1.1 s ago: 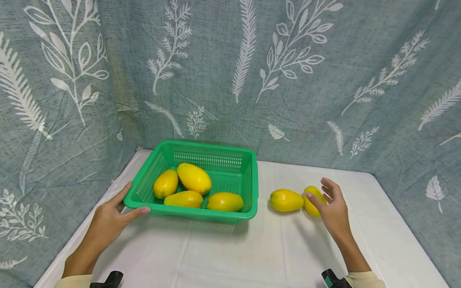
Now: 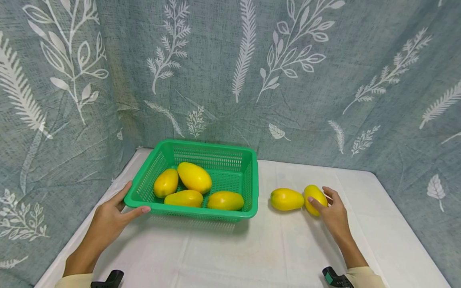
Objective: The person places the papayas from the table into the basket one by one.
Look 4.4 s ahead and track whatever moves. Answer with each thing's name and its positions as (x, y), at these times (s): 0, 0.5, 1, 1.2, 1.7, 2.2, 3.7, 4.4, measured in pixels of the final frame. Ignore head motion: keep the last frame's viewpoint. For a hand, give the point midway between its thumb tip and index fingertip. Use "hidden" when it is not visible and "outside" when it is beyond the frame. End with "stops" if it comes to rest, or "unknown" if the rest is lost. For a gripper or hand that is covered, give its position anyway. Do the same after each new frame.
yellow papaya: (315, 200) (315, 200) (318, 197) (316, 193) (300, 184) (275, 181) (214, 192) (214, 192)
right hand: (305, 191) (305, 194) (308, 190) (306, 186) (290, 178) (266, 177) (262, 177) (277, 179)

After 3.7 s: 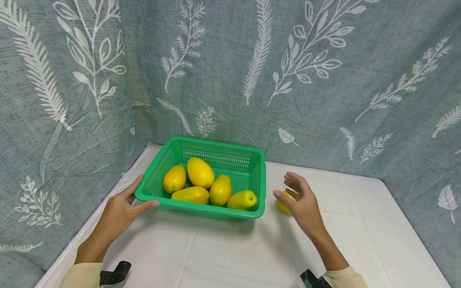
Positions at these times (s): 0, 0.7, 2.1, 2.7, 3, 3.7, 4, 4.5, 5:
yellow papaya: (288, 202) (288, 202) (292, 205) (287, 203) (288, 204) (290, 196) (288, 193) (277, 187) (262, 181)
right hand: (269, 181) (284, 183) (283, 197) (280, 201) (282, 202) (284, 196) (282, 192) (271, 186) (258, 181)

